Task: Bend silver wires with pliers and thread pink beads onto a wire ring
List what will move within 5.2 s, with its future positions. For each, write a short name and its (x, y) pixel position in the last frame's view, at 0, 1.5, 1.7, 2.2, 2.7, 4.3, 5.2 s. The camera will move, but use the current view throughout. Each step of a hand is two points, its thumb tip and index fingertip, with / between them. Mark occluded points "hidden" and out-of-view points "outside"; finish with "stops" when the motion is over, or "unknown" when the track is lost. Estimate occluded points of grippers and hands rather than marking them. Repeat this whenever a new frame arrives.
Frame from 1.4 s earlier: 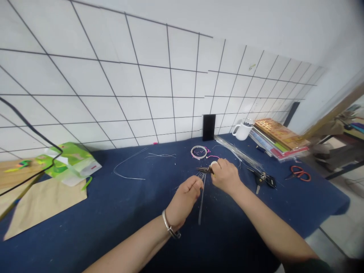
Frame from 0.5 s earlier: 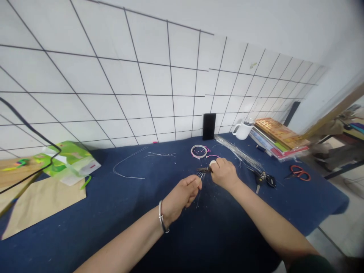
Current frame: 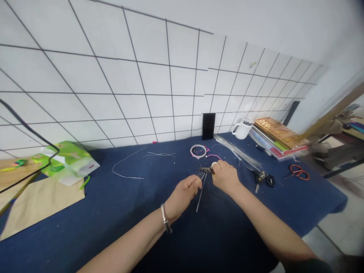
yellow-handled pliers: (211, 171) (211, 188) (214, 175) (215, 174) (218, 181) hidden (220, 178)
folded silver wire: (201, 189) (205, 184) (206, 193) (208, 191) (212, 184) (199, 178) (166, 154)
left hand: (197, 180)/(199, 187) (188, 180)/(193, 182) (200, 186)/(201, 193) (199, 184)/(200, 190) (194, 184)/(196, 188) (194, 179)/(194, 186) (164, 155)/(167, 151)
right hand: (214, 171)/(214, 171) (208, 190)/(207, 196) (215, 176)/(216, 176) (215, 177)/(215, 178) (214, 186)/(214, 188) unknown

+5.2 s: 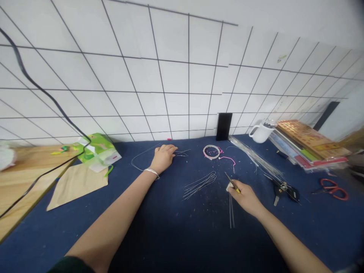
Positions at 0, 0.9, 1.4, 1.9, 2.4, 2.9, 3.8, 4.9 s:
yellow-handled pliers: (234, 186) (227, 203) (231, 188) (252, 193) stops
folded silver wire: hidden (202, 184) (205, 183) (209, 189) (208, 183) (216, 195) (213, 191) (215, 191)
left hand: (177, 154)/(180, 150) (192, 186)/(196, 188) (199, 184)/(201, 192) (202, 191)/(203, 197) (203, 188)/(204, 196) (212, 201)/(212, 210) (206, 195)/(207, 201) (208, 198)/(209, 206)
right hand: (231, 188)/(230, 190) (227, 210)/(227, 210) (224, 187)/(227, 188) (222, 187)/(222, 192) (219, 192)/(220, 187) (224, 186)/(220, 186) (227, 182)/(226, 189) (227, 179)/(223, 177)

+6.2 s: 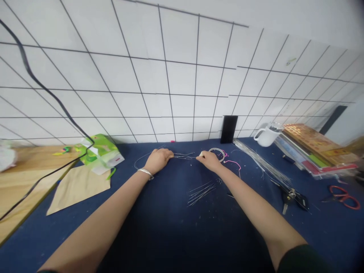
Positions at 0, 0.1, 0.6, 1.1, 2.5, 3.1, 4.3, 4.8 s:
yellow-handled pliers: (232, 196) (232, 196) (232, 196) (247, 203) (259, 167) (240, 177) hidden hidden
folded silver wire: hidden hidden hidden (210, 190) (231, 179) (222, 201) (216, 191) (218, 197)
left hand: (173, 156)/(174, 157) (172, 155)/(173, 156) (168, 157)/(174, 155) (207, 186)/(205, 185) (231, 174)/(228, 179) (224, 200)/(220, 204) (213, 202)/(218, 208) (218, 205)/(222, 212)
right hand: (198, 158)/(202, 160) (197, 156)/(201, 158) (234, 179)/(236, 182) (249, 216)/(248, 196) (250, 166)/(249, 161) (233, 178)/(234, 174) (223, 194)/(218, 188) (221, 189)/(215, 187)

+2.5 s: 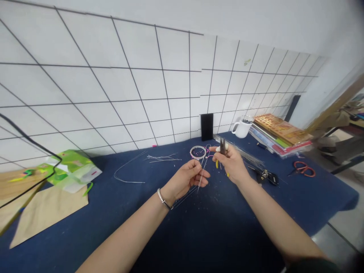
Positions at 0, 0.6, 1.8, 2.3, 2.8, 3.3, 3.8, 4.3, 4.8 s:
yellow-handled pliers: (223, 153) (209, 164) hidden hidden (227, 187) stops
folded silver wire: (203, 168) (197, 189) (193, 182) (194, 187) (195, 186) (194, 185) (204, 192) (210, 193) (210, 200)
left hand: (201, 164)/(201, 169) (198, 187)/(196, 191) (189, 191)/(195, 195) (194, 193)/(199, 199) (193, 194)/(199, 199) (192, 193)/(196, 200) (201, 201)/(204, 212) (205, 209)/(204, 221) (205, 214)/(202, 225)
right hand: (217, 154)/(217, 150) (205, 167)/(206, 163) (199, 183)/(196, 179) (196, 179)/(192, 179) (199, 178)/(196, 176) (200, 181)/(195, 178) (206, 184)/(202, 184) (226, 163)/(222, 165) (218, 183)/(210, 185)

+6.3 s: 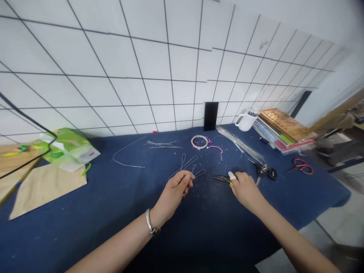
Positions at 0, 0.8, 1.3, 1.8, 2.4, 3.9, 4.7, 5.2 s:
yellow-handled pliers: (229, 180) (204, 186) (204, 188) (208, 187) (208, 187) (205, 192) stops
folded silver wire: (195, 175) (192, 175) (193, 175) (197, 183) (196, 174) (196, 178) (196, 180) (200, 187)
left hand: (189, 176)/(194, 179) (187, 176)/(191, 178) (186, 177)/(191, 176) (195, 189)/(199, 184) (192, 177)/(197, 178) (192, 184)/(197, 184) (187, 187)/(195, 181) (193, 194)/(200, 192)
right hand: (233, 185)/(230, 178) (210, 186)/(202, 195) (212, 187)/(202, 195) (214, 185)/(207, 194) (214, 184)/(204, 192) (212, 186)/(201, 197) (213, 185)/(202, 200) (214, 187)/(203, 196)

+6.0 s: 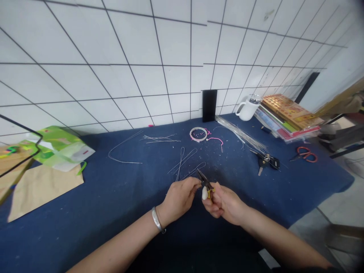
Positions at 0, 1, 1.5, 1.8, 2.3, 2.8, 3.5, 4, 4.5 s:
yellow-handled pliers: (209, 188) (209, 180) (211, 189) (212, 179) (214, 186) (202, 194) (203, 189) (220, 187) (218, 169)
folded silver wire: (201, 183) (203, 178) (204, 184) (210, 171) (210, 177) (193, 187) (190, 177) (175, 145) (174, 143)
left hand: (196, 187)/(200, 185) (200, 183)/(203, 184) (198, 189)/(200, 192) (198, 187)/(201, 196) (196, 193)/(199, 201) (183, 190)/(188, 189) (190, 178)/(197, 187) (173, 149)/(176, 148) (181, 146)/(177, 146)
right hand: (215, 182)/(206, 195) (210, 186)/(211, 188) (217, 188)/(211, 203) (210, 184)/(216, 183) (210, 191)/(212, 189) (208, 189)/(200, 207) (209, 186)/(201, 198) (227, 181)/(217, 200) (223, 170)/(216, 174)

